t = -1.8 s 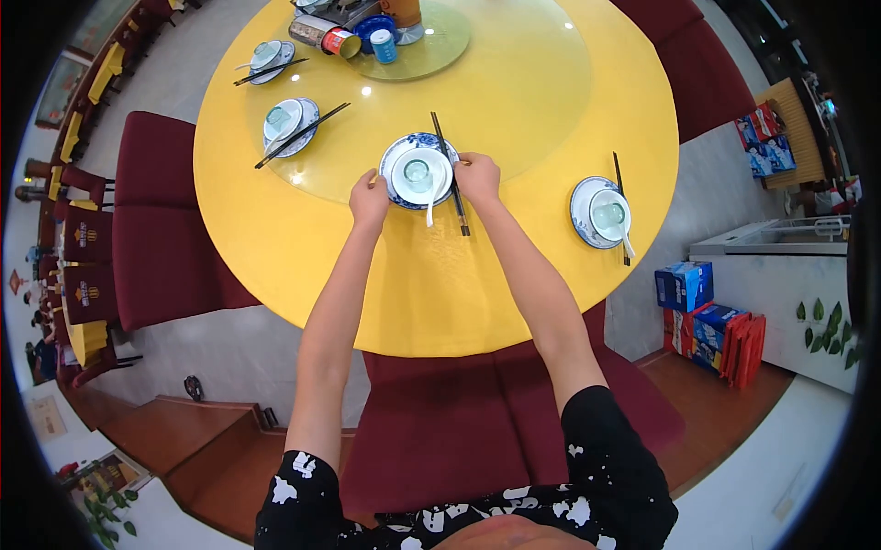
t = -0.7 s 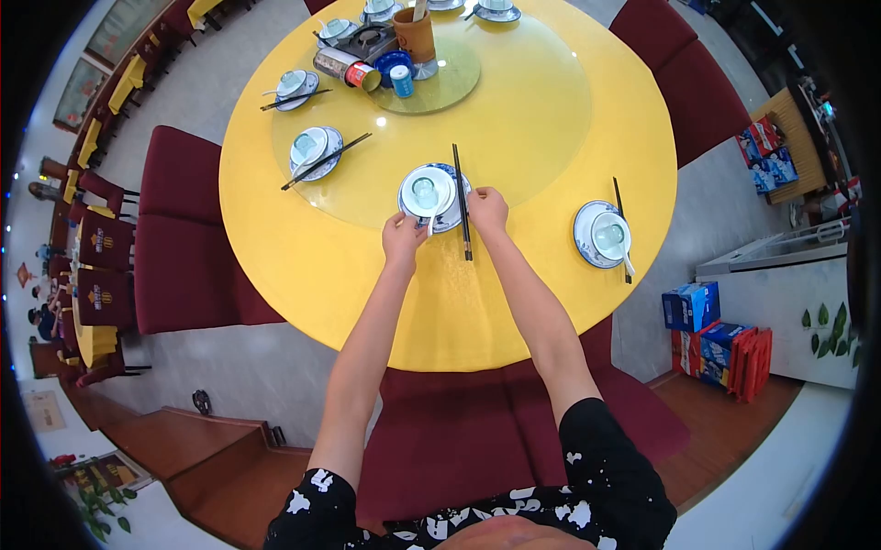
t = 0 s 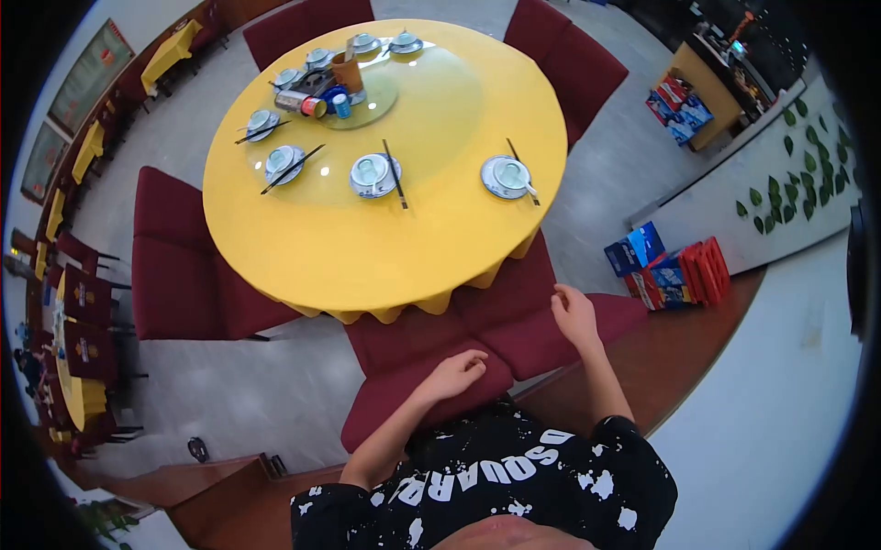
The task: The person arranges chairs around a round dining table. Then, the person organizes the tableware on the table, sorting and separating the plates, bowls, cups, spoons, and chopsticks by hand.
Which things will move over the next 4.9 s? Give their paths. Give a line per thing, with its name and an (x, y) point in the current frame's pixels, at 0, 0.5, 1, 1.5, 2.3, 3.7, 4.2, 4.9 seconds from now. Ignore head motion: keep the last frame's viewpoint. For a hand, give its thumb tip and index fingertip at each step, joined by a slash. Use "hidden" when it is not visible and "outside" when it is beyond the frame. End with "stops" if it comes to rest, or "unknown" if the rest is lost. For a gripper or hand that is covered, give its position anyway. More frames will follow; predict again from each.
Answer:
stacked place setting (plate, bowl, cup, spoon, chopsticks): (507, 176) (507, 176) (507, 176) (507, 176) (509, 169) (453, 112) stops
left hand: (481, 364)/(483, 353) (584, 308)/(575, 298) (575, 272)/(569, 271) (550, 259)/(543, 260) (508, 183)/(500, 186) (455, 124)/(448, 128) (443, 157)/(446, 158) (542, 140)/(541, 141)
right hand: (553, 298)/(556, 287) (633, 292)/(629, 289) (612, 301)/(599, 302) (593, 210)/(587, 215) (524, 151)/(515, 150) (465, 95)/(457, 96) (485, 101)/(485, 108) (595, 132)/(594, 136)

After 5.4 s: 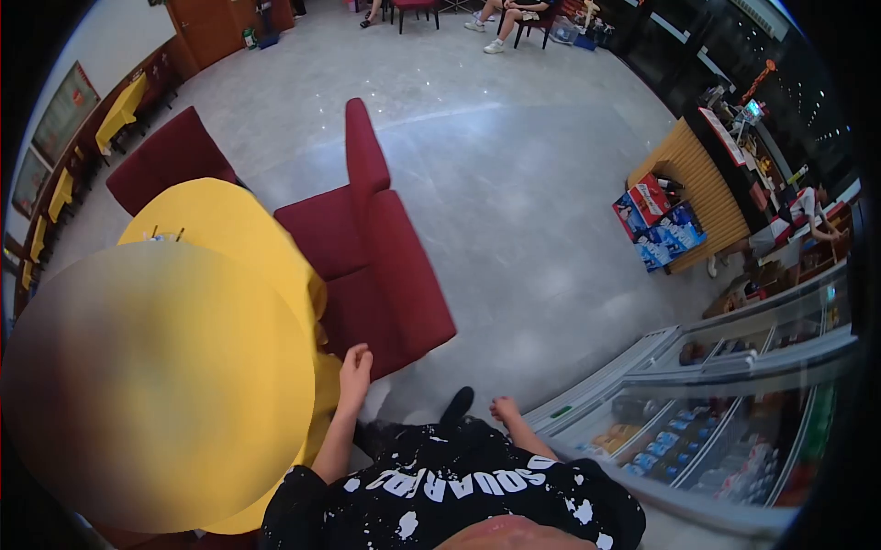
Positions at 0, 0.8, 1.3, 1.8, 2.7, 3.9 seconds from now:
left hand: (370, 356)/(367, 350) (387, 170)/(367, 177) (364, 125)/(352, 133) (350, 126)/(345, 131) (184, 101)/(181, 108) (114, 167)/(114, 169)
right hand: (491, 399)/(490, 400) (574, 245)/(576, 245) (500, 135)/(502, 139) (384, 82)/(385, 86) (241, 90)/(243, 93) (115, 192)/(116, 193)

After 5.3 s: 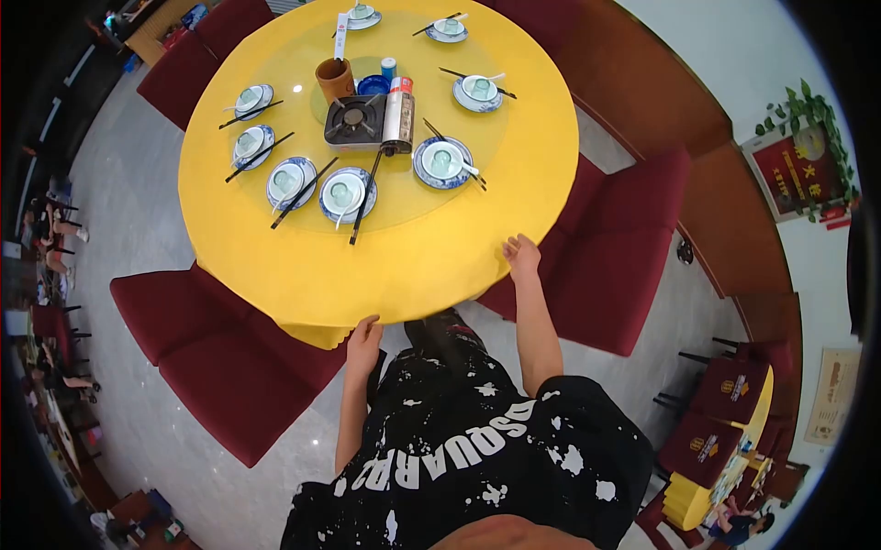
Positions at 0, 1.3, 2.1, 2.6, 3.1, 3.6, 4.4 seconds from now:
round glass turntable: (368, 113) (368, 113) (430, 117) (455, 128) (495, 138) (518, 149) (536, 160)
left hand: (380, 325)/(379, 317) (428, 303)/(424, 300) (490, 302)/(483, 298) (524, 307)/(517, 304) (551, 274)/(546, 274) (553, 268)/(549, 268) (526, 273)/(523, 273)
right hand: (516, 237)/(513, 236) (469, 199)/(465, 203) (538, 218)/(530, 220) (555, 207)/(550, 210) (573, 237)/(566, 239) (635, 238)/(627, 238) (608, 259)/(599, 264)

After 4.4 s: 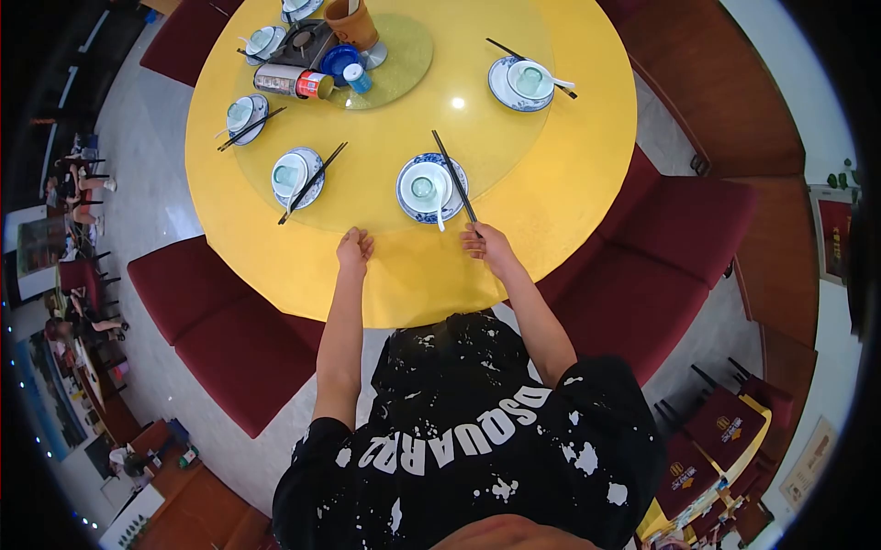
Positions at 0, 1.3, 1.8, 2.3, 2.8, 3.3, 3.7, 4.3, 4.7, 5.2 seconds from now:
white ceramic spoon: (556, 82) (556, 82) (556, 82) (556, 82) (556, 82) (556, 82) (556, 82) (556, 82) (556, 82) (564, 142)
pair of black chopsticks: (531, 67) (531, 67) (531, 67) (556, 119) (550, 114) (560, 109) (565, 214) (419, 239) (421, 248) (421, 248)
white ceramic spoon: (439, 212) (439, 212) (439, 212) (439, 212) (439, 212) (439, 212) (439, 212) (439, 212) (439, 212) (427, 194)
pair of black chopsticks: (456, 179) (456, 179) (456, 179) (458, 194) (445, 242) (449, 262) (420, 253) (414, 239) (417, 247) (417, 247)
round glass turntable: (385, 85) (428, 79) stops
left hand: (354, 227)/(358, 227) (401, 210)/(406, 206) (412, 223)/(423, 221) (431, 238)/(433, 232) (423, 289)/(426, 283) (435, 310)/(436, 302) (418, 289)/(414, 283) (412, 264)/(409, 256) (393, 228)/(395, 226) (407, 213)/(411, 214)
right hand: (478, 222)/(467, 228) (580, 172)/(571, 172) (578, 159)/(571, 161) (592, 149)/(585, 152) (577, 137)/(584, 119) (578, 131)/(581, 128) (554, 227)/(554, 234) (420, 263)/(426, 246) (535, 211)/(543, 207) (574, 148)/(573, 149)

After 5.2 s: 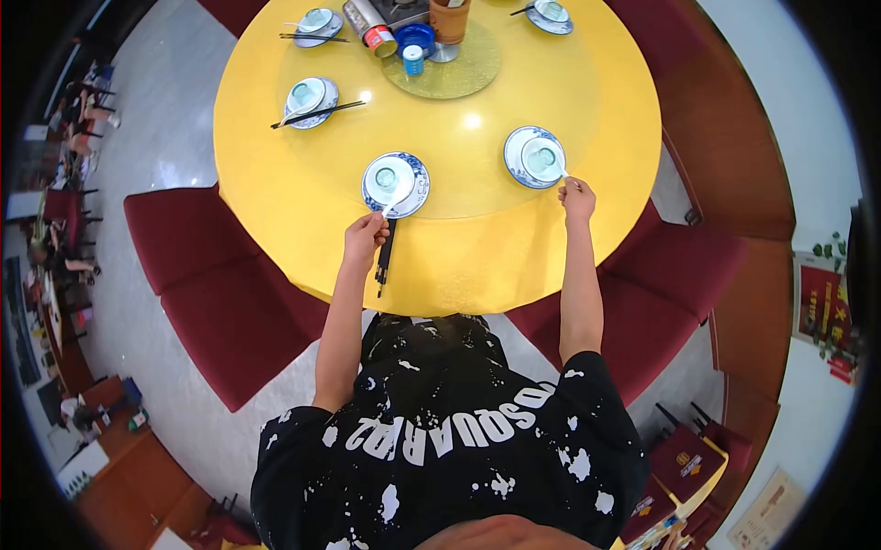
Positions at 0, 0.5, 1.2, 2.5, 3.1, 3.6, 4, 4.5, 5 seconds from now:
small green glass cup: (545, 158) (545, 158) (545, 158) (545, 158) (545, 158) (545, 158) (545, 158) (545, 156) (510, 235)
white ceramic spoon: (559, 169) (484, 227) (412, 254) (430, 249) (428, 244) (429, 244) (432, 243) (445, 242) (445, 242)
small green glass cup: (385, 177) (385, 177) (385, 177) (385, 177) (385, 177) (385, 177) (385, 179) (385, 175) (484, 236)
white ceramic spoon: (391, 202) (415, 245) (423, 246) (428, 245) (425, 241) (427, 243) (430, 242) (442, 242) (442, 242)
left hand: (378, 214)/(383, 216) (408, 271)/(407, 269) (386, 296)/(377, 265) (377, 289)/(385, 269) (378, 289)/(387, 269) (375, 284)/(382, 262) (386, 196)/(377, 172) (402, 184)/(388, 163) (496, 248)/(488, 225)
right hand: (568, 178)/(567, 178) (505, 251)/(501, 250) (431, 269)/(427, 271) (426, 270)/(436, 271) (429, 265)/(444, 260) (436, 263)/(446, 262) (445, 257)/(460, 252) (537, 161)/(556, 149) (507, 243)/(519, 221)

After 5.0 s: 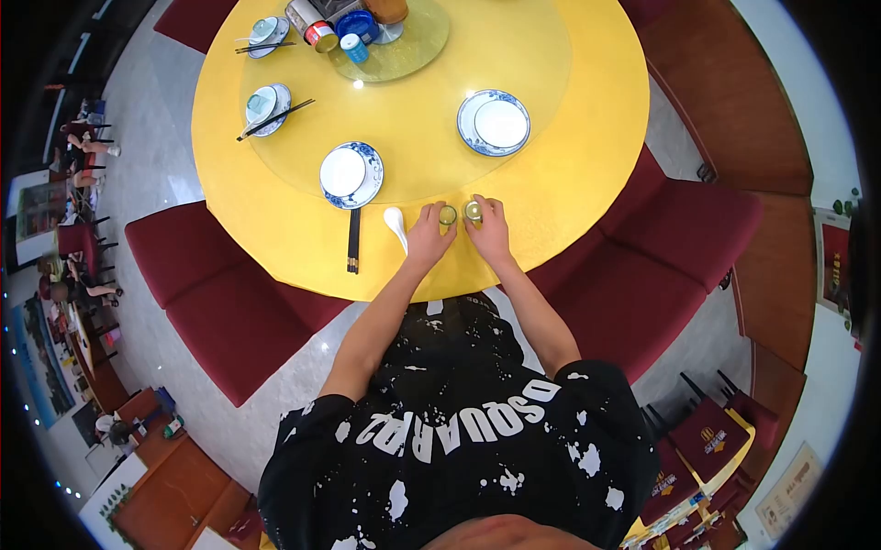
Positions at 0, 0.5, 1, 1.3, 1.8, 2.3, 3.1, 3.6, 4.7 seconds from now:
blue-patterned plate: (493, 122) (493, 122) (493, 122) (493, 122) (493, 122) (493, 122) (493, 122) (488, 124) (616, 186)
small white bowl: (501, 124) (501, 124) (501, 124) (499, 124) (508, 123) (575, 223) (567, 221) stops
blue-patterned plate: (352, 175) (352, 175) (352, 175) (352, 175) (352, 175) (352, 175) (352, 175) (352, 174) (587, 158)
small white bowl: (343, 172) (343, 172) (343, 172) (344, 169) (356, 164) (535, 191) (534, 175) (534, 183) (534, 183)
left hand: (455, 226)/(443, 203) (416, 251)/(403, 232) (381, 224)/(362, 207) (368, 183)/(330, 149) (379, 181)/(353, 137) (532, 212)/(555, 174) (408, 180)/(395, 160) (337, 197)/(332, 195) (569, 142)/(570, 141)
right hand: (469, 219)/(478, 195) (464, 219)/(477, 191) (490, 164)/(508, 137) (497, 147)/(516, 120) (492, 142)/(525, 103) (557, 229)/(601, 214) (528, 163)/(547, 148) (522, 130)/(524, 129) (622, 214)/(620, 210)

